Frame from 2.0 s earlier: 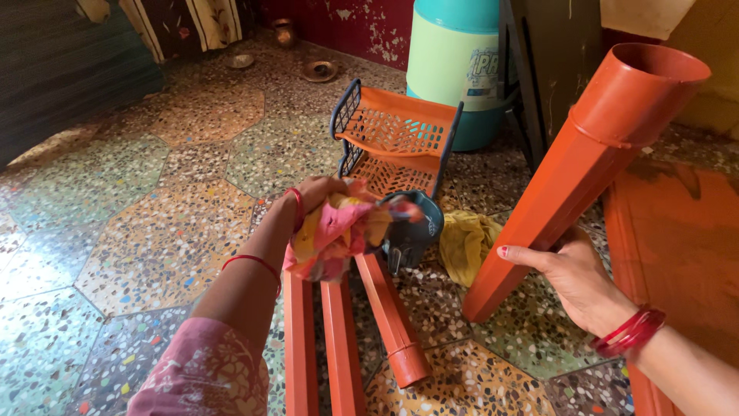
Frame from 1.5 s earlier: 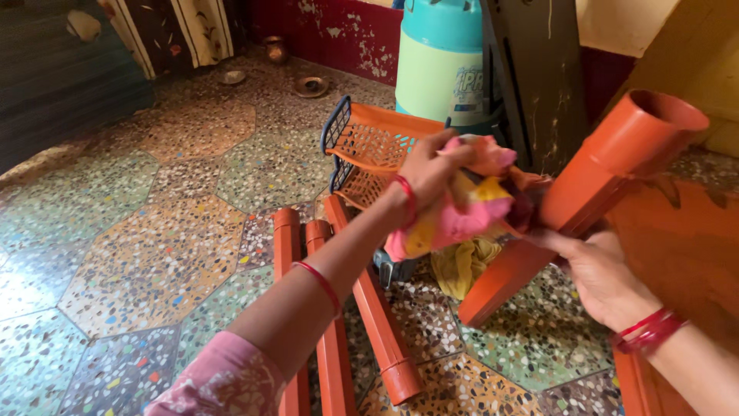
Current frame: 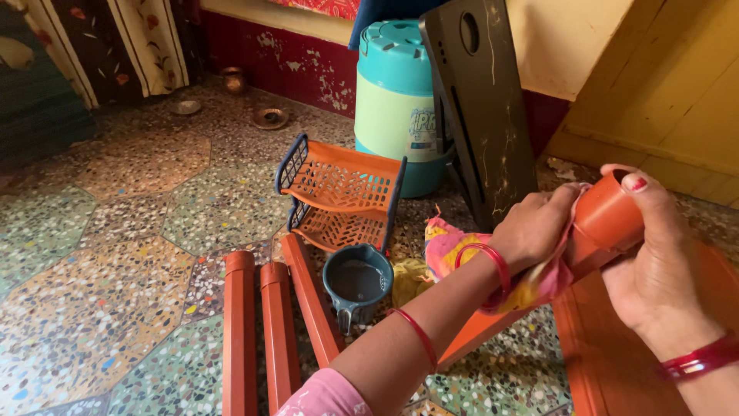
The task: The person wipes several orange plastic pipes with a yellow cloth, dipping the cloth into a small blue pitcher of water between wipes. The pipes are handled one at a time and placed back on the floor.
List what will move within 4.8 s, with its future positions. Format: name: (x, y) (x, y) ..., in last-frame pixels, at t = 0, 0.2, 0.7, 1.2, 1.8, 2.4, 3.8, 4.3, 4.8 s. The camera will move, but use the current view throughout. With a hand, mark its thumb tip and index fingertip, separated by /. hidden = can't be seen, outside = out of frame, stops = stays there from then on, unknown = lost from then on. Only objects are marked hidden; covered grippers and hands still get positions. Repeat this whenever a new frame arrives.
pink, yellow and blue checked cloth: (508, 266) (505, 267) (580, 289) (532, 305) (582, 288) (481, 344) (496, 363) (463, 367) (509, 249)
orange plastic pipe: (533, 281) (533, 284) (560, 296) (541, 265) (565, 279) (528, 279) (623, 287) (605, 283) (570, 274)
left hand: (574, 195)/(583, 186) (570, 202)/(577, 192) (644, 261)/(587, 184) (566, 304)/(525, 248) (633, 267)/(573, 200) (519, 335)/(488, 278) (509, 407)/(499, 352) (466, 405)/(446, 372) (508, 187)/(496, 168)
right hand: (637, 182)/(616, 170) (637, 180)/(612, 167) (645, 174)/(601, 160) (653, 177)/(613, 177) (644, 176)/(603, 179) (633, 194)/(609, 173) (675, 219)/(656, 210) (655, 226)/(656, 209) (564, 254)/(561, 226)

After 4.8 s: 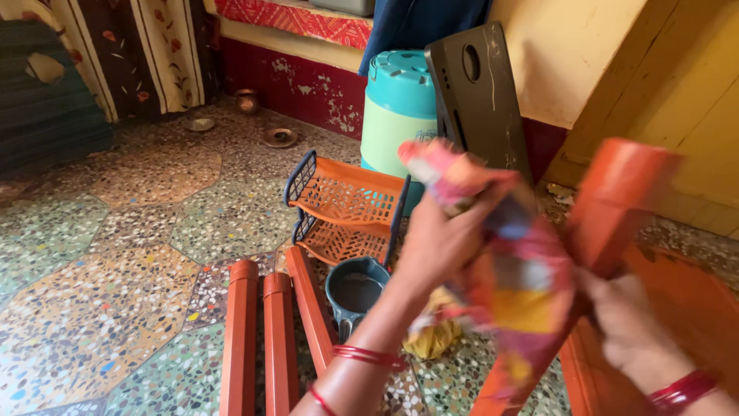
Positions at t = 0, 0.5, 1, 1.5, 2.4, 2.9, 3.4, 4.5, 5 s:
pink, yellow and blue checked cloth: (508, 260) (509, 282) (420, 285) (474, 303) (432, 311) (431, 312) (424, 314) (384, 306) (291, 348)
orange plastic pipe: (566, 289) (521, 295) (480, 301) (504, 284) (465, 233) (451, 225) (447, 215) (436, 231) (436, 231)
left hand: (507, 202)/(496, 186) (545, 176)/(524, 169) (417, 208)/(419, 201) (497, 330)/(488, 301) (431, 277)/(420, 272) (430, 277)/(425, 278) (426, 281)/(415, 289) (364, 231)/(360, 232) (300, 301)/(299, 294)
right hand: (561, 270)/(557, 244) (504, 301)/(497, 271) (482, 319)/(469, 287) (481, 272)/(489, 254) (455, 227)/(469, 205) (436, 221)/(456, 190) (440, 239)/(445, 201) (377, 307)/(368, 227) (295, 344)/(299, 288)

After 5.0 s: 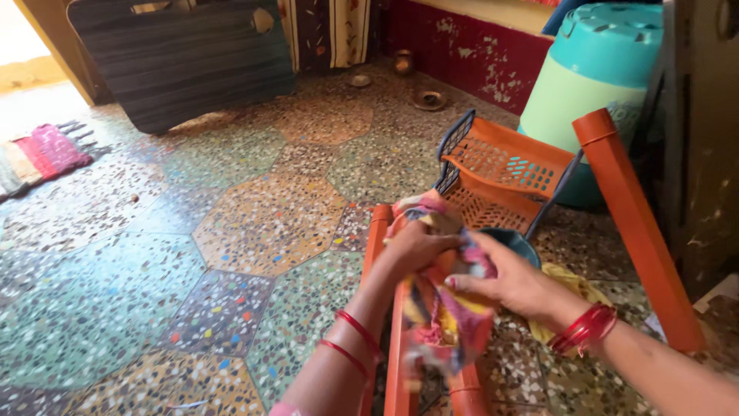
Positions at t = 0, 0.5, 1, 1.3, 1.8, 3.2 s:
pink, yellow and blue checked cloth: (439, 289) (365, 300) (364, 295) (378, 257) (625, 314) outside
orange plastic pipe: (371, 306) (371, 306) (362, 316) (378, 276) (651, 266) outside
left hand: (458, 247)/(454, 243) (402, 283)/(367, 237) (386, 289)/(349, 267) (403, 248)/(373, 225) (654, 316)/(610, 230) outside
right hand: (457, 280)/(463, 234) (470, 321)/(478, 260) (466, 328)/(466, 267) (497, 294)/(496, 242) outside outside

